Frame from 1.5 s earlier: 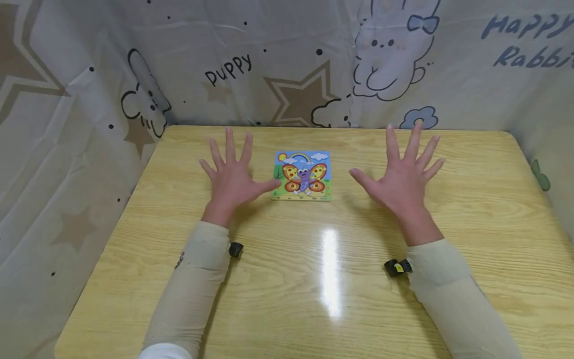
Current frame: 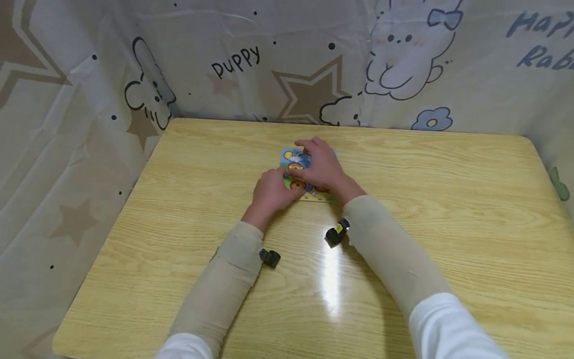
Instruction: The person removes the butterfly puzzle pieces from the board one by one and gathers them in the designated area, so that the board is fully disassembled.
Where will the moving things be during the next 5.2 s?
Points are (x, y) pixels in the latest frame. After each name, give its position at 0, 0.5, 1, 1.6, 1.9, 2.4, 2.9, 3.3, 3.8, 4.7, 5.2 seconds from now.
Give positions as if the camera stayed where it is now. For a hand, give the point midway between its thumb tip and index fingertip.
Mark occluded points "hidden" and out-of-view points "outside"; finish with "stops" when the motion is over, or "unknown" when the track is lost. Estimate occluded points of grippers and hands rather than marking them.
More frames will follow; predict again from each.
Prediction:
puzzle piece with yellow sun: (292, 160) (292, 160) (292, 160) (292, 159) (293, 158) (293, 157) (296, 157) (301, 160) (299, 160) (306, 157) (324, 158)
right hand: (291, 158) (291, 164) (292, 165) (293, 164) (293, 163) (297, 162) (303, 159) (304, 158) (300, 165) (306, 160) (324, 160)

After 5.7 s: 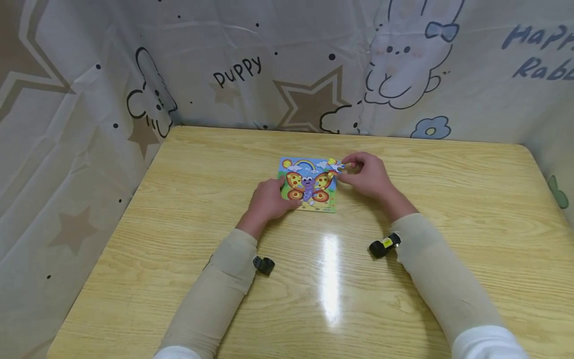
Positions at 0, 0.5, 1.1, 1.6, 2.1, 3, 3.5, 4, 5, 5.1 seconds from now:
puzzle piece with yellow sun: (336, 168) (349, 172) (358, 174) stops
right hand: (338, 171) (352, 173) (360, 175) (362, 175) (357, 171) (314, 173) (300, 170) (298, 174) stops

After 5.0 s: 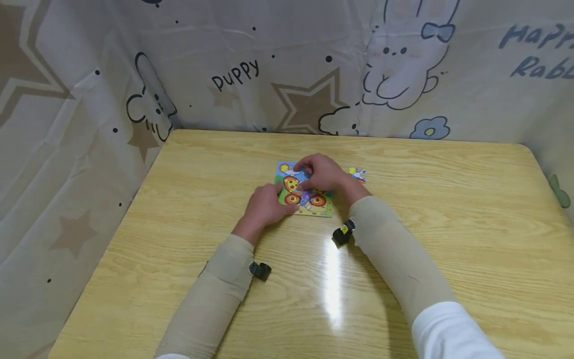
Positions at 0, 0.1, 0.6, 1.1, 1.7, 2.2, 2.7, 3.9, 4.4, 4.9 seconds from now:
puzzle piece with rainbow: (301, 173) (302, 172) (302, 173) (304, 171) (303, 173) (303, 174) (304, 173) (332, 174) (354, 176) (370, 175)
right hand: (295, 178) (295, 178) (295, 179) (297, 174) (303, 176) (304, 176) (306, 175) (335, 178) (355, 179) (371, 177)

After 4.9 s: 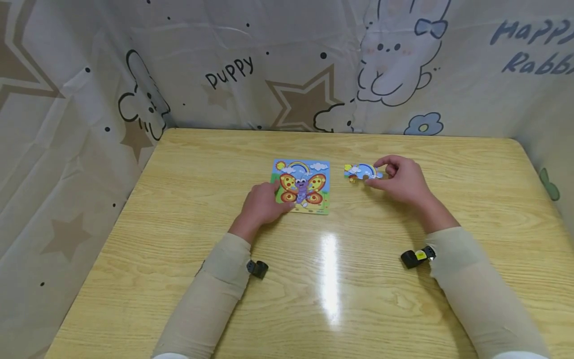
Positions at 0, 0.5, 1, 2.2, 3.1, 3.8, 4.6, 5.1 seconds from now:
puzzle piece with rainbow: (365, 172) (374, 173) (377, 174) hidden (378, 174) stops
right hand: (367, 174) (375, 175) (378, 176) (345, 172) (317, 174) stops

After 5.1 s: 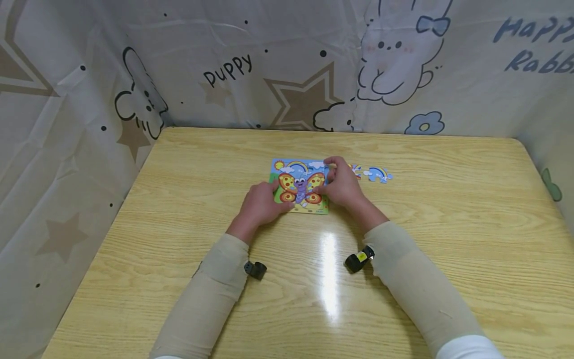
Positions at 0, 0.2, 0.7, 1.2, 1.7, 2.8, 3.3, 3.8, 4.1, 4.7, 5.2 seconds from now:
puzzle piece with cloud and wing tip: (317, 170) (317, 169) (317, 169) (316, 171) (315, 172) (325, 181) (349, 179) (369, 178) (379, 177) (397, 177) (404, 179)
right hand: (319, 175) (318, 175) (318, 176) (317, 173) (315, 175) (327, 181) (350, 179) (369, 178) (381, 177) (398, 176) (406, 178)

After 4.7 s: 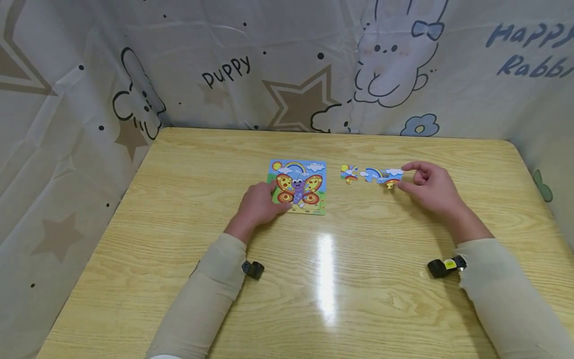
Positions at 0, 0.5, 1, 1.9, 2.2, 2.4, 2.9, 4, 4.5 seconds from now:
right hand: (394, 177) (402, 179) (403, 180) (402, 176) (393, 173) (384, 174) (354, 175) (303, 178) (288, 181)

